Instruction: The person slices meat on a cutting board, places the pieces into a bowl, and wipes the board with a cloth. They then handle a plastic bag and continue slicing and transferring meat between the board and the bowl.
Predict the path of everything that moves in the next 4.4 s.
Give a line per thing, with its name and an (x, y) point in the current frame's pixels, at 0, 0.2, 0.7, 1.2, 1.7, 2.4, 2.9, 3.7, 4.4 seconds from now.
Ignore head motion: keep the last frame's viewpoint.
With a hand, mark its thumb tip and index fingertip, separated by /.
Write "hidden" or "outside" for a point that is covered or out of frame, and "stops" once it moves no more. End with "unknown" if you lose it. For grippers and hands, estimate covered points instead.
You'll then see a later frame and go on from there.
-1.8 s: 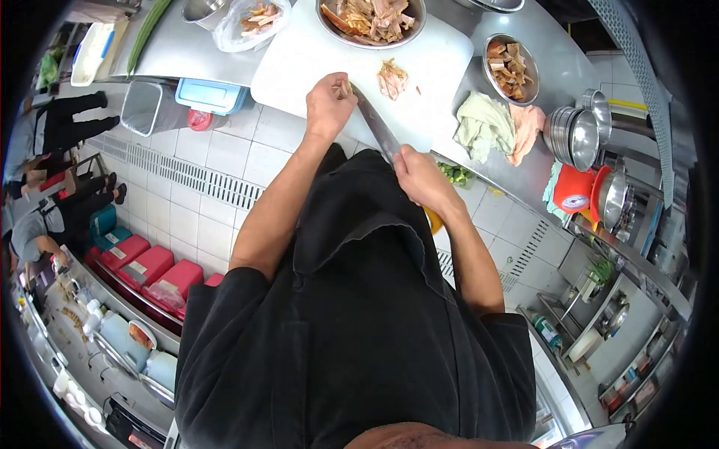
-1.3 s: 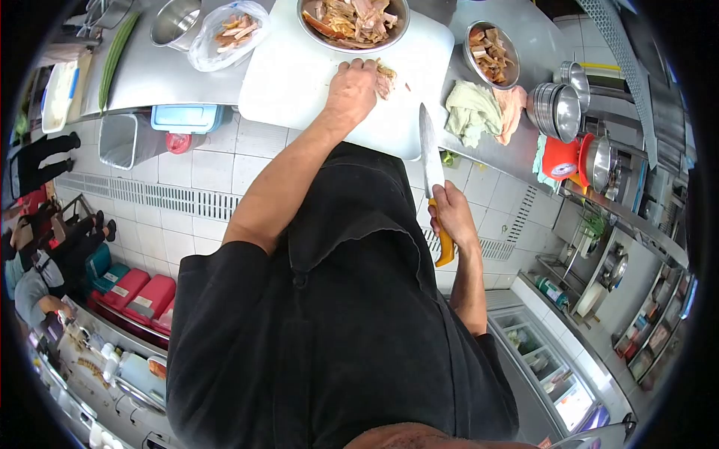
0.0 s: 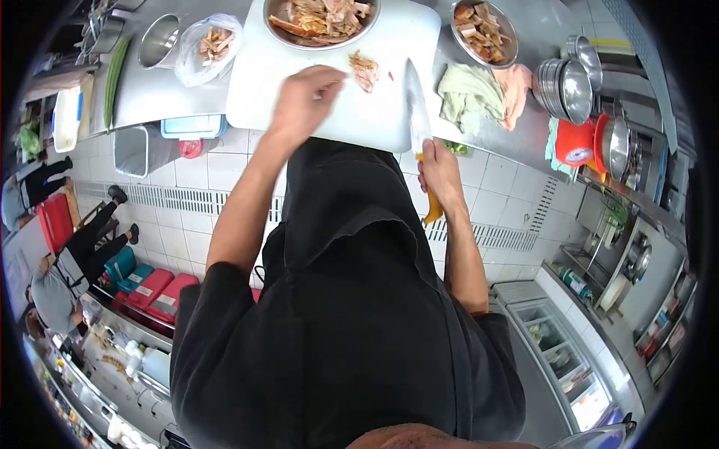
knife with orange handle: (421, 129) (403, 107) (395, 106) (388, 95) (378, 94) (392, 108) (363, 133) (391, 128) (515, 69)
pale pink meat chunk: (364, 72) (370, 76) (364, 81) (366, 81) (361, 79) (374, 80) (373, 80) (373, 79) (496, 27)
left hand: (339, 85)/(344, 76) (361, 64)/(368, 57) (357, 70)/(359, 65) (357, 71)/(357, 67) (355, 69)/(354, 64) (332, 82)/(329, 73) (293, 100)/(287, 92) (351, 96)/(357, 65) (495, 29)/(500, 14)
right hand: (427, 140)/(422, 157) (409, 113)/(408, 131) (402, 111)/(402, 130) (395, 99)/(393, 115) (383, 105)/(387, 114) (398, 128)/(404, 131) (375, 149)/(385, 161) (401, 134)/(398, 150) (516, 88)/(513, 96)

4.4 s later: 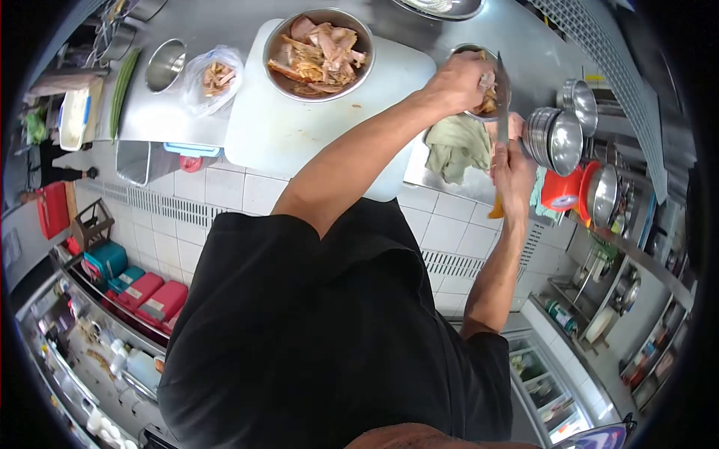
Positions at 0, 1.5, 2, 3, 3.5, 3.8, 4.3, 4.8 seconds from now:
knife with orange handle: (502, 126) (343, 187) (301, 175) (292, 170) (296, 161) (297, 169) (317, 160) (247, 141)
golden-brown meat piece: hidden (274, 140) (275, 143) (271, 143) (270, 140) (271, 140) (273, 137) (205, 79)
left hand: (485, 86)/(493, 69) (266, 150)/(269, 144) (268, 136)/(268, 132) (264, 135)/(265, 132) (258, 139)/(256, 133) (264, 148)/(261, 137) (277, 141)/(272, 130) (203, 82)/(197, 69)
right hand: (500, 146)/(497, 153) (352, 202)/(363, 209) (312, 197)/(320, 196) (304, 193)/(311, 191) (309, 187)/(314, 184) (311, 194)/(316, 189) (323, 186)/(332, 185) (260, 160)/(274, 158)

